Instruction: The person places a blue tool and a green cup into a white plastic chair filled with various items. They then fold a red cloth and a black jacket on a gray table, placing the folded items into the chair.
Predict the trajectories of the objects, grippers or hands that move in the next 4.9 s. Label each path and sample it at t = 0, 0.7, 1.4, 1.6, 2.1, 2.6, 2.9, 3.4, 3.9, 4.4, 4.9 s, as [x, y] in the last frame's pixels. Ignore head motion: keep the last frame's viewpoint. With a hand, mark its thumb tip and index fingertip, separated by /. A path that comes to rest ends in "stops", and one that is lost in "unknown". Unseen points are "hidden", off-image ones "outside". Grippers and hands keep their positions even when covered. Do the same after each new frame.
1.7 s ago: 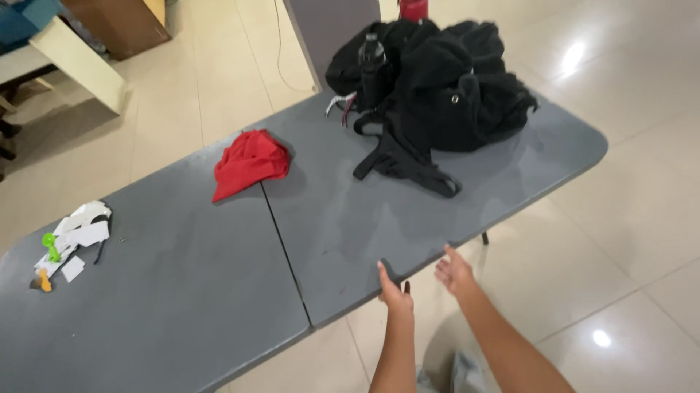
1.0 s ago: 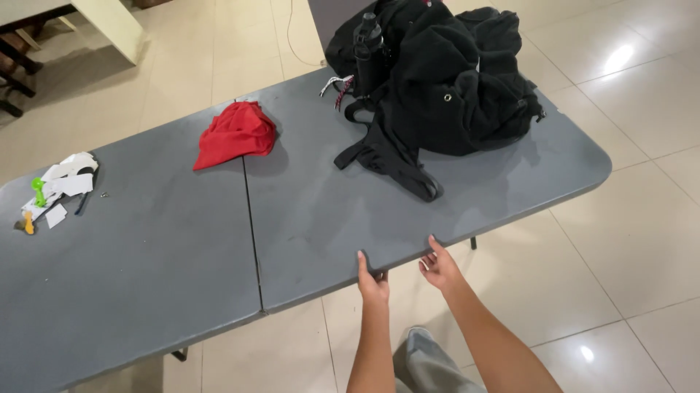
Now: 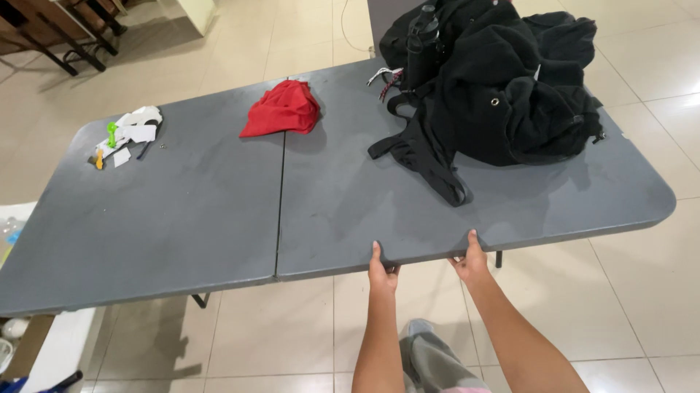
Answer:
gray folding table: [284, 177] [280, 180] [282, 174] [282, 171] [280, 183] [279, 182] [278, 185] [283, 185] [292, 185] [300, 195] [301, 195]
left hand: [374, 243]/[383, 248] [375, 242]/[383, 245] [376, 239]/[383, 243] [375, 237]/[382, 241] [377, 247]/[384, 250] [374, 248]/[382, 252] [375, 248]/[382, 252] [381, 250]/[387, 253] [377, 263]/[385, 269] [310, 288]/[322, 283] [325, 278]/[320, 282]
right hand: [473, 230]/[465, 237] [472, 228]/[466, 233] [471, 226]/[466, 231] [470, 226]/[464, 229] [472, 232]/[467, 238] [470, 235]/[466, 240] [470, 234]/[468, 240] [474, 235]/[469, 240] [472, 239]/[465, 253] [483, 249]/[471, 252] [485, 252]/[475, 257]

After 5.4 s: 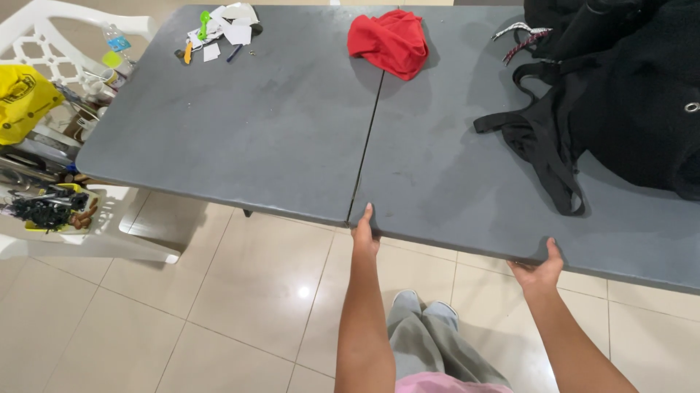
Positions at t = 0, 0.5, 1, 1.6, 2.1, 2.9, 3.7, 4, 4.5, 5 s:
gray folding table: [374, 115] [378, 114] [378, 117] [379, 115] [381, 118] [387, 132] stops
red cloth: [390, 43] [390, 43] [390, 43] [390, 43] [390, 43] [390, 43] [390, 43] [390, 43] [390, 43] [377, 51]
left hand: [369, 205]/[366, 212] [371, 204]/[373, 210] [371, 205]/[371, 211] [372, 204]/[372, 209] [376, 209]/[370, 213] [389, 193]/[361, 167] [317, 200]/[294, 178] [302, 187]/[281, 168] [348, 140]/[335, 118] [382, 113]/[374, 93]
right hand: [552, 238]/[534, 242] [556, 241]/[537, 249] [555, 242]/[534, 248] [554, 240]/[538, 247] [557, 241]/[543, 247] [467, 198]/[491, 175] [364, 199]/[376, 175] [347, 184]/[355, 162] [380, 128]/[389, 107] [398, 114]/[416, 98]

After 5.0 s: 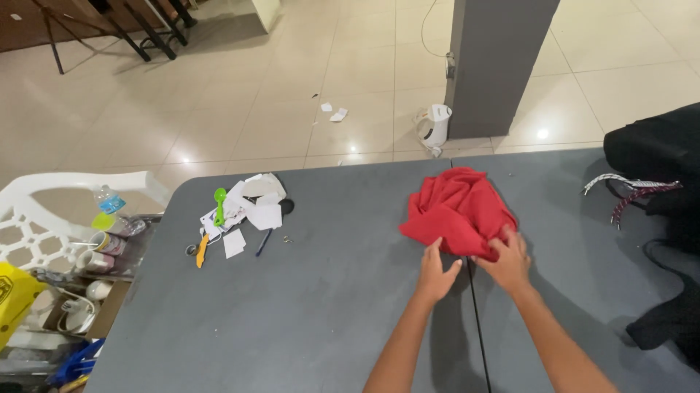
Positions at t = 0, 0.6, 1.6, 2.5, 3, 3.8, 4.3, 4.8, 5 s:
red cloth: [458, 212] [456, 283] [438, 329] [453, 312] [443, 306] [457, 350] [474, 260] [464, 239] [455, 287]
left hand: [459, 262]/[438, 237] [418, 281]/[420, 272] [459, 314]/[456, 301] [425, 318]/[421, 309] [317, 252]/[334, 242] [352, 350]/[352, 326] [272, 223]/[274, 214] [205, 193]/[206, 183] [156, 284]/[141, 269]
right hand: [475, 256]/[491, 236] [447, 285]/[455, 293] [481, 282]/[480, 277] [452, 318]/[476, 317] [614, 261]/[598, 250] [527, 306]/[541, 301] [688, 203]/[691, 203] outside outside

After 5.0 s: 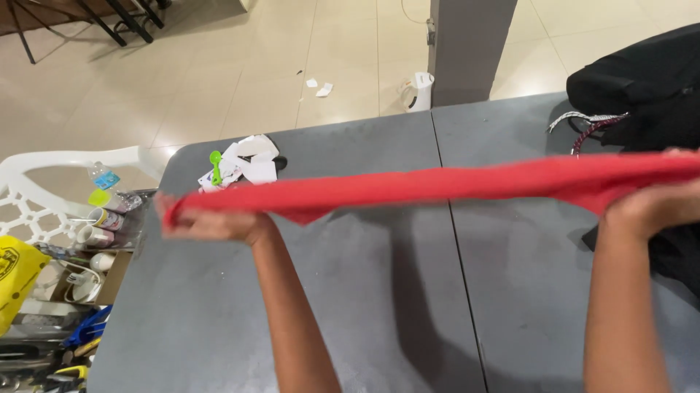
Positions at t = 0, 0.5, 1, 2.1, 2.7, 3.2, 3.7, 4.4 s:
red cloth: [432, 186] [446, 238] [414, 198] [465, 251] [466, 247] [454, 236] [428, 245] [410, 262]
left hand: [177, 211]/[162, 200] [436, 142]/[441, 131] [351, 122]/[351, 113] [396, 268]/[398, 263] [437, 246]/[418, 223] [434, 255]/[426, 240] [398, 251]/[375, 245] [390, 272]/[382, 265]
right hand: [691, 151]/[670, 154] [454, 125]/[447, 125] [484, 232]/[497, 216] [540, 278]/[539, 279] [512, 251]/[556, 240] [487, 219]/[509, 180] [439, 240]/[453, 218] [420, 246]/[414, 229]

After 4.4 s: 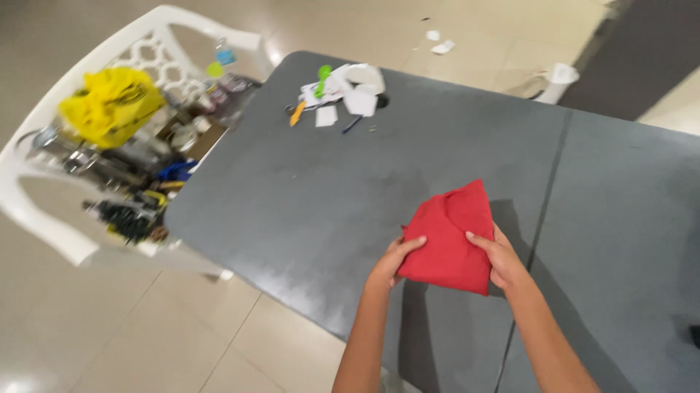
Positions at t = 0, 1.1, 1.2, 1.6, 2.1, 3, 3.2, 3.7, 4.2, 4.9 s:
red cloth: [448, 242] [167, 251] [156, 243] [122, 210] [99, 180] [122, 113] [152, 110] [196, 107] [195, 101] [187, 89]
left hand: [425, 242]/[420, 233] [165, 260]/[167, 250] [151, 252]/[154, 243] [129, 228]/[130, 224] [112, 197]/[126, 199] [123, 132]/[138, 127] [154, 125]/[164, 122] [196, 121]/[200, 112] [207, 129]/[204, 122] [198, 134]/[190, 120]
right hand: [468, 232]/[469, 213] [193, 233]/[196, 222] [181, 226]/[184, 215] [145, 196]/[148, 188] [112, 164]/[119, 159] [162, 117]/[163, 113] [186, 113]/[195, 111] [218, 115]/[225, 109] [209, 129]/[215, 117] [206, 133]/[214, 122]

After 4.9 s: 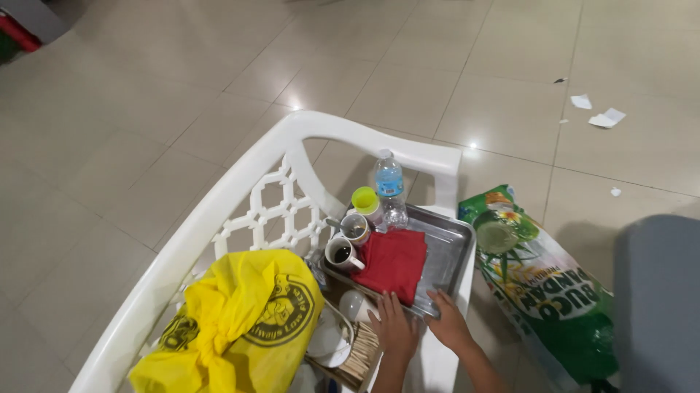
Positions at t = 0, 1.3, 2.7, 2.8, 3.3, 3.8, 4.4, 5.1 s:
left hand: [416, 320]/[390, 293] outside unknown
right hand: [425, 315]/[429, 290] outside unknown

